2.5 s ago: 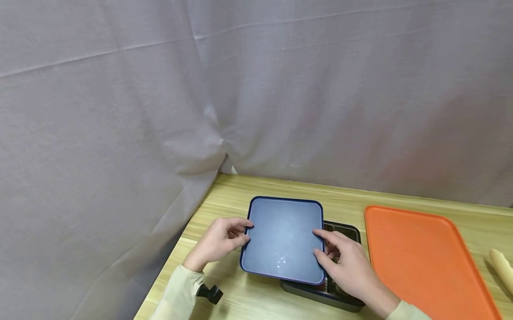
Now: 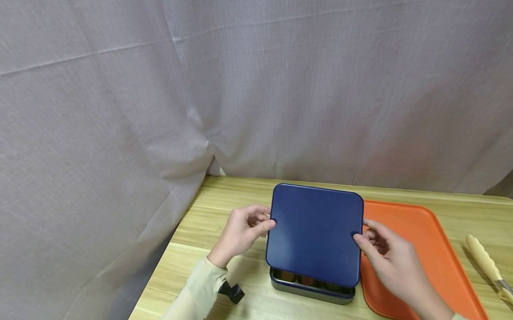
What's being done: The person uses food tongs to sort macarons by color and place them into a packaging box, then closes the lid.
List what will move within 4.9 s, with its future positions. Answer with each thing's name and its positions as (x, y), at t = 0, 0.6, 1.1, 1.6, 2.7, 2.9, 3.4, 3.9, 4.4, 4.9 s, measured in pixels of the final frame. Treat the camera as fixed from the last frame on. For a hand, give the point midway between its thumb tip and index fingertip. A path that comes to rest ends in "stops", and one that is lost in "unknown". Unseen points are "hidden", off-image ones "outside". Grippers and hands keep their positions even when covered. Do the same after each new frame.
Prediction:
dark blue square box lid: (315, 235) (315, 246) (314, 250) stops
left hand: (283, 219) (287, 229) (287, 233) (287, 235) (288, 236) (288, 236) (296, 227) (299, 231) stops
right hand: (364, 228) (358, 233) (355, 238) (354, 240) (353, 239) (353, 240) (340, 229) (335, 231) (334, 231) (335, 235)

